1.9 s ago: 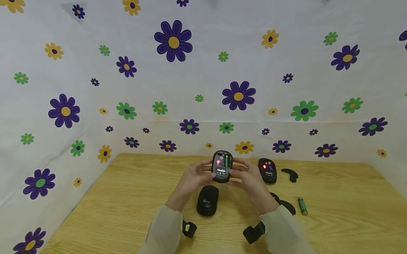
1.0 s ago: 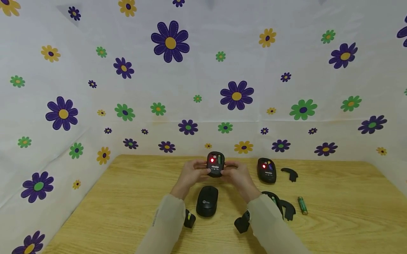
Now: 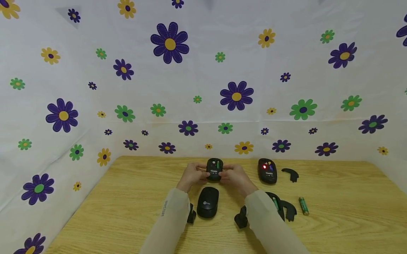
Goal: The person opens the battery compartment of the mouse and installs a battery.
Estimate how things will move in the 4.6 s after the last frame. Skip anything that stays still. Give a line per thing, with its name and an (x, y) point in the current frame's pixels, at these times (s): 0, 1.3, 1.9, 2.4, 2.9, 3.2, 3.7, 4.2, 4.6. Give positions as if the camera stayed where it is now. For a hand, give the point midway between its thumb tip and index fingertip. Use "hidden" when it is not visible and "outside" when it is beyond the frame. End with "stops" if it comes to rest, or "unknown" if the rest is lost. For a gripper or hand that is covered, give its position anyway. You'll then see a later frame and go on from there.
black mouse with white logo: (208, 202) (208, 202) (208, 202) (208, 202) (209, 201) (211, 198) (217, 197) (224, 199) (228, 200)
left hand: (210, 170) (203, 182) (201, 186) (200, 189) (204, 192) (206, 190) (211, 191) (217, 190) (221, 192)
right hand: (222, 169) (224, 183) (222, 188) (219, 191) (217, 194) (218, 192) (225, 190) (231, 190) (235, 191)

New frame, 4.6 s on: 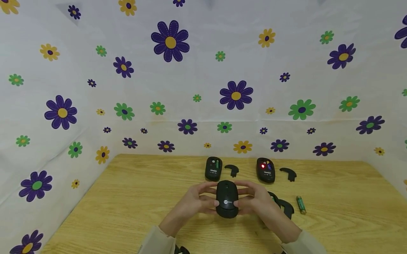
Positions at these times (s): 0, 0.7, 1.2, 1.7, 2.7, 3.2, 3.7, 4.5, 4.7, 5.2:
black mouse with white logo: (227, 199) (238, 205) (248, 208) (249, 209) (245, 207) (247, 205) (248, 208) (248, 213) stops
left hand: (220, 190) (229, 195) (238, 197) (240, 199) (239, 201) (241, 200) (243, 200) (245, 204) stops
right hand: (234, 190) (245, 195) (255, 197) (257, 198) (252, 198) (252, 199) (253, 192) (247, 194) stops

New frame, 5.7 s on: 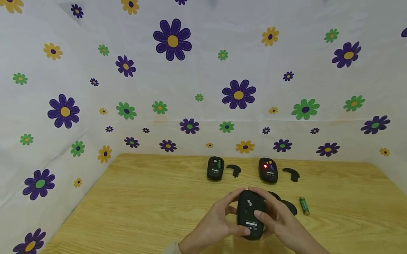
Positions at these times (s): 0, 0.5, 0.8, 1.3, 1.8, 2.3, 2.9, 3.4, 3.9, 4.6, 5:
black mouse with white logo: (251, 214) (251, 215) (248, 216) (246, 214) (243, 213) (239, 215) (223, 212) (214, 210) (217, 211) (230, 212) (234, 214)
black curved battery cover: (257, 198) (257, 198) (255, 197) (253, 195) (250, 191) (249, 184) (245, 187) (241, 198) (238, 202) hidden hidden
left hand: (249, 206) (249, 205) (246, 206) (244, 204) (241, 203) (237, 206) (222, 203) (212, 201) (215, 202) (227, 203) (232, 204)
right hand: (250, 197) (252, 196) (250, 196) (247, 193) (245, 189) (248, 180) (245, 183) (241, 195) (246, 192) (280, 183) (295, 188)

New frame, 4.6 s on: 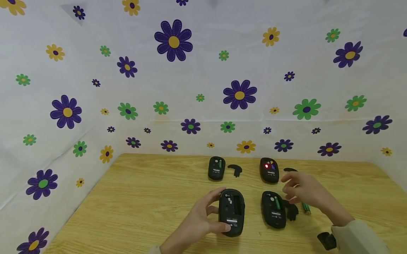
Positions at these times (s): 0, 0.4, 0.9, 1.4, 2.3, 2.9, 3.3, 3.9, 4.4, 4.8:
black mouse with white logo: (231, 212) (235, 214) (234, 212) (233, 212) (232, 213) (235, 211) (239, 211) (243, 210) (245, 211) (249, 211)
green AA battery: (306, 207) (306, 207) (306, 207) (306, 207) (306, 206) (309, 206) (304, 197) (293, 191) (281, 189) (275, 190)
left hand: (228, 203) (233, 204) (231, 203) (230, 202) (230, 203) (233, 202) (236, 201) (240, 202) (242, 202) (245, 202)
right hand: (281, 183) (296, 188) (304, 190) (306, 192) (299, 201) (304, 199) (300, 190) (289, 185) (277, 181) (272, 182)

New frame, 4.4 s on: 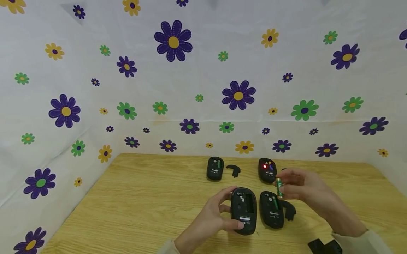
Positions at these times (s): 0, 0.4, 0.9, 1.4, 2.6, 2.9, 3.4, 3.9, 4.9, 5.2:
green AA battery: (279, 188) (274, 189) (264, 192) (257, 197) (254, 201) (255, 205) (255, 206) (253, 209) (255, 206) (252, 202)
right hand: (275, 181) (270, 181) (260, 183) (255, 186) (251, 189) (249, 191) (248, 192) (246, 195) (247, 194) (246, 191)

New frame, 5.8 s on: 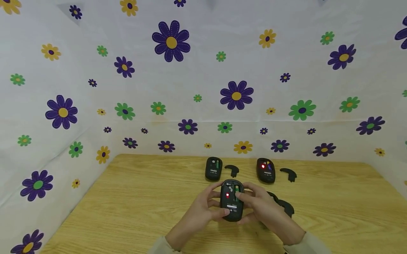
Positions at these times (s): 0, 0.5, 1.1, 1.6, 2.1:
black mouse with white logo: (232, 200) (222, 195) (217, 199) (213, 202) (214, 203)
green AA battery: (237, 194) (228, 190) (221, 193) (217, 196) (217, 197)
left hand: (227, 193) (217, 192) (211, 197) (207, 201) (207, 200)
right hand: (235, 187) (228, 187) (223, 195) (221, 200) (222, 199)

